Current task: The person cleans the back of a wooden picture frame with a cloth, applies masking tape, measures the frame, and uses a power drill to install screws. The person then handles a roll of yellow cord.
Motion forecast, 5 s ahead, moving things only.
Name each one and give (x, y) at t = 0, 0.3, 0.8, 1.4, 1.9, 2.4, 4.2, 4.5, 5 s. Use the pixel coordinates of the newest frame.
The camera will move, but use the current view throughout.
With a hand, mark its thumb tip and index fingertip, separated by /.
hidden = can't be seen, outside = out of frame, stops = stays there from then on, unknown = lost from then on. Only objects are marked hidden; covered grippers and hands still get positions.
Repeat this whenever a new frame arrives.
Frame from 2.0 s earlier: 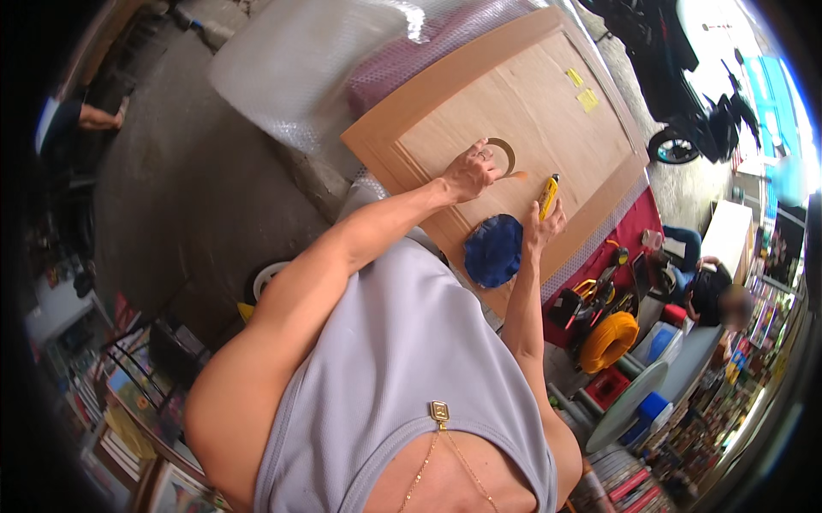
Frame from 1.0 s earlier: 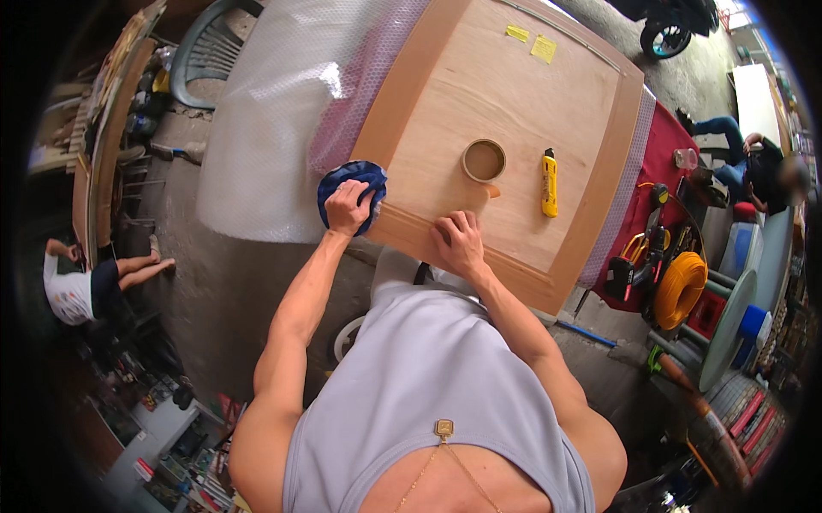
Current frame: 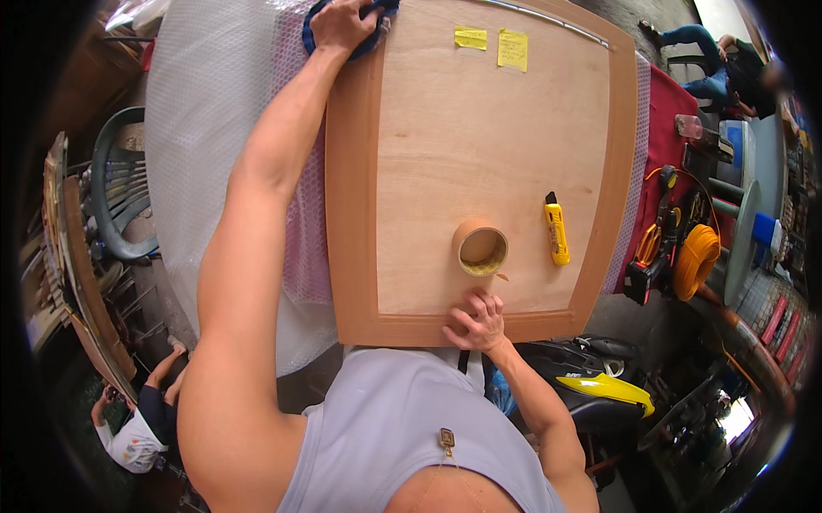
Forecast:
wooden picture frame: (491, 160) (491, 160) (491, 160) (491, 160) (491, 160) (491, 160) (491, 160) (488, 152) (473, 118)
roll of brown tape: (480, 246) (480, 246) (480, 246) (480, 246) (480, 246) (480, 246) (480, 246) (480, 246) (463, 245)
yellow utility knife: (556, 230) (556, 230) (556, 230) (556, 230) (556, 230) (556, 230) (556, 230) (556, 230) (568, 210)
round blue cloth: (349, 22) (348, 4) (352, 8) (339, 126) (344, 277) (366, 343) (540, 313) (529, 313) (545, 305)
left hand: (376, 9)/(368, 3) outside outside (367, 117)/(355, 119) (365, 270)/(358, 275) (377, 340)/(367, 341) (391, 76)/(370, 44) outside outside
right hand: (447, 327)/(453, 314) (449, 327)/(456, 312) (446, 327)/(455, 313) (446, 318)/(456, 305) (446, 311)/(455, 298) (444, 310)/(451, 295) (504, 327)/(509, 336) (510, 321)/(501, 312) (529, 315)/(520, 314)

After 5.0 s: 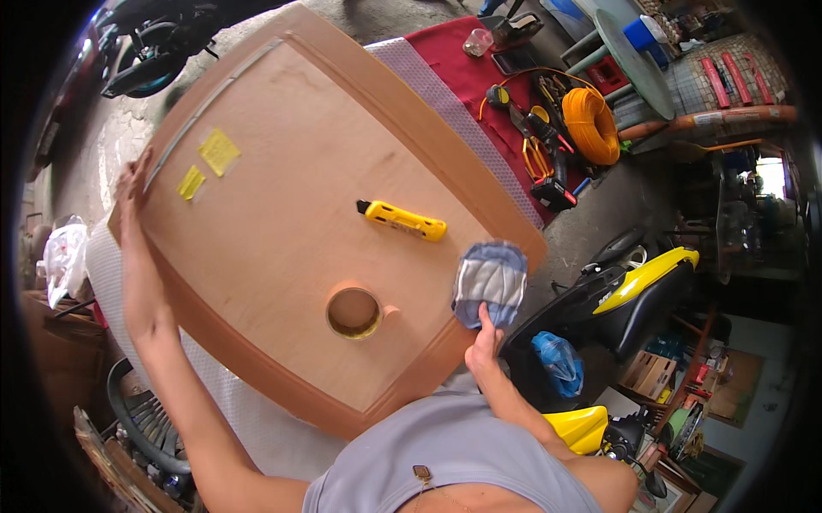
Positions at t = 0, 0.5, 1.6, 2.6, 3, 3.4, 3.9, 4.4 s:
wooden picture frame: (308, 218) (299, 229) (352, 248) stops
roll of brown tape: (353, 310) (382, 222) (421, 217) (301, 369) (210, 317) (212, 315) (201, 306) (203, 306)
yellow utility knife: (402, 219) (335, 135) (363, 166) stops
round blue cloth: (489, 285) (436, 109) (447, 111) stops
left hand: (148, 152)/(137, 169) (148, 345)/(159, 374) (424, 272)/(355, 243) (243, 336)/(242, 331) (207, 256)/(190, 250) (200, 250)/(195, 249) (199, 234)/(196, 233) (200, 234)/(198, 232)
right hand: (484, 303)/(486, 306) (448, 126)/(449, 126) (435, 203)/(432, 207) (312, 392)/(314, 377) (221, 322)/(225, 312) (220, 326)/(225, 319) (210, 317)/(217, 312) (211, 318)/(218, 313)

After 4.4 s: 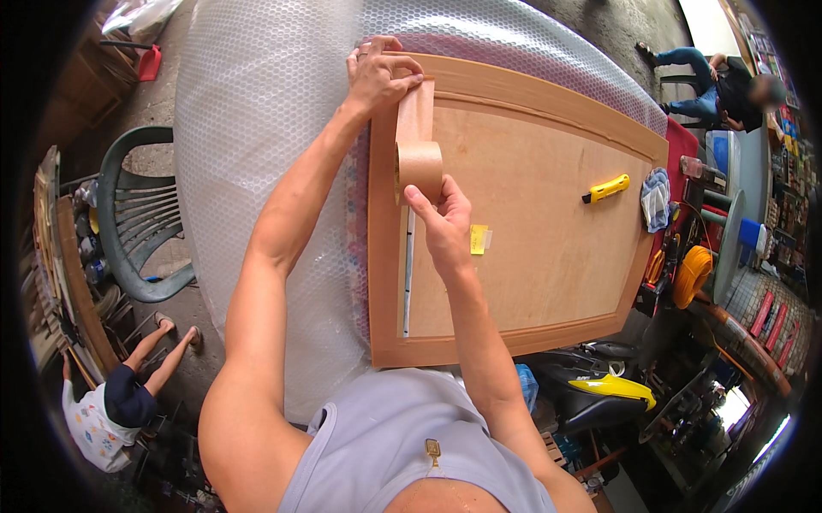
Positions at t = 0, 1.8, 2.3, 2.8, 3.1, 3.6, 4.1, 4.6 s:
roll of brown tape: (419, 169) (405, 387) (400, 384) (398, 378) (401, 377) stops
yellow utility knife: (606, 189) (606, 189) (606, 189) (606, 189) (606, 189) (606, 189) (567, 194) (431, 351)
right hand: (410, 187)/(412, 185) (398, 391)/(393, 381) (393, 376)/(389, 373) (392, 372)/(387, 367) (392, 371)/(385, 363) (577, 227)/(577, 207) (574, 196)/(564, 190) (446, 341)/(435, 325)

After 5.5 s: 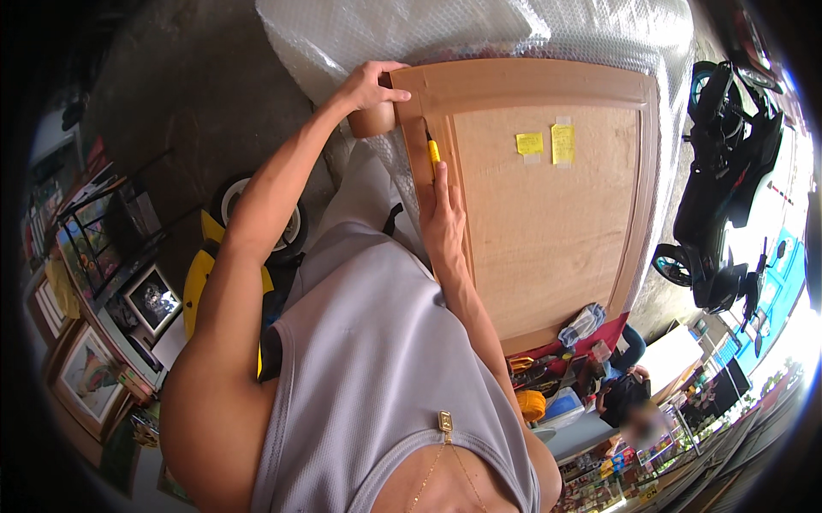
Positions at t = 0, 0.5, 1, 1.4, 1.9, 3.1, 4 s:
roll of brown tape: (371, 119) (359, 111) (537, 194) (546, 242) stops
yellow utility knife: (434, 154) (455, 170) (561, 266) (551, 292) stops
round blue cloth: (582, 324) (582, 324) (582, 324) (581, 315) (555, 186) (603, 81) (625, 84)
left hand: (407, 97)/(408, 70) (399, 109)/(368, 106) (509, 212)/(511, 204) (514, 255)/(539, 244) (526, 166)/(513, 155) (598, 94)/(610, 92) (630, 102)/(635, 97)
right hand: (431, 194)/(445, 162) (438, 198)/(458, 176) (525, 269)/(554, 265) (562, 315)/(573, 326) (486, 207)/(508, 184) (464, 175)/(490, 176) (455, 175)/(487, 175)

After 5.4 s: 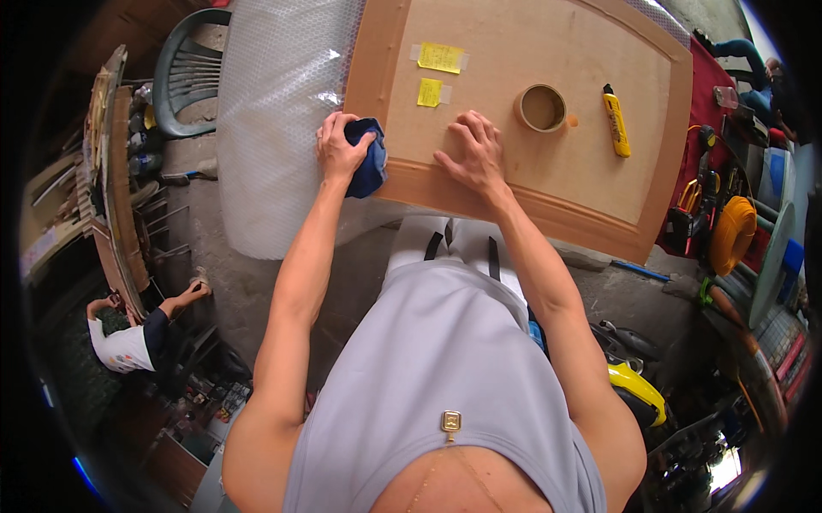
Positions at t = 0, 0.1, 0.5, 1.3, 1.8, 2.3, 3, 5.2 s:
round blue cloth: (363, 156) (368, 149) (372, 131) (385, 81) (389, 47) (388, 45) (401, 3) (369, 177)
left hand: (371, 134)/(355, 118) (372, 122)/(358, 115) (377, 103)/(361, 100) (387, 51)/(370, 51) (391, 16)/(373, 18) (393, 13)/(373, 16) outside (368, 148)/(355, 140)

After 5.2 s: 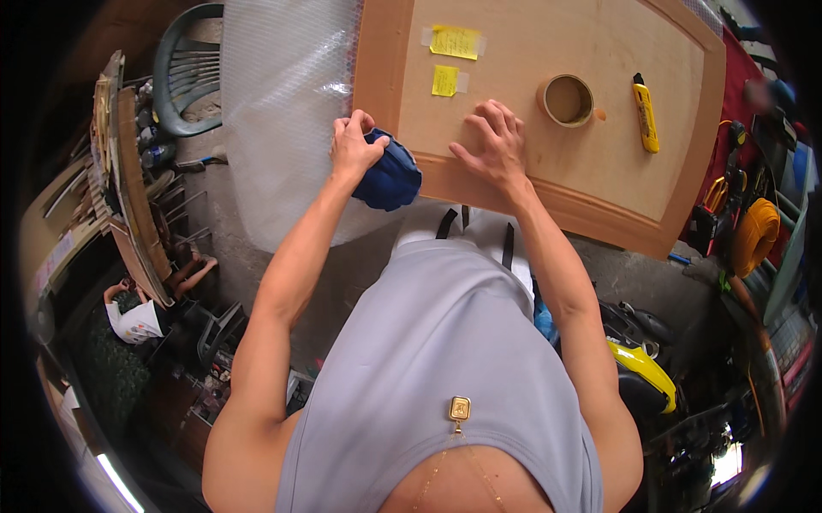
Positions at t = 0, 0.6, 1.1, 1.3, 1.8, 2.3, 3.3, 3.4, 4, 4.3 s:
roll of brown tape: (565, 101) (565, 101) (565, 101) (565, 101) (565, 101) (565, 101) (565, 101) (565, 101) (722, 164) (745, 182)
yellow utility knife: (645, 114) (645, 114) (645, 114) (645, 114) (645, 114) (645, 114) (723, 192) (743, 202) (749, 218) (749, 218)
round blue cloth: (385, 171) (397, 126) (472, 184) (630, 192) (743, 179) (751, 186) stops
left hand: (383, 138)/(369, 130) (392, 88)/(375, 86) (452, 121)/(449, 120) (475, 183)/(477, 179) (518, 244)/(522, 238) (514, 241)/(518, 235) (531, 158)/(522, 117) (542, 138)/(533, 101) (700, 168)/(694, 159) (710, 209)/(730, 196)
right hand: (457, 146)/(469, 122) (456, 147)/(468, 122) (473, 180)/(474, 161) (625, 187)/(627, 163) (727, 174)/(732, 183) (634, 42)/(649, 26) (704, 188)/(726, 177) (723, 193)/(744, 188) (713, 206)/(723, 204) (679, 221)/(688, 216)

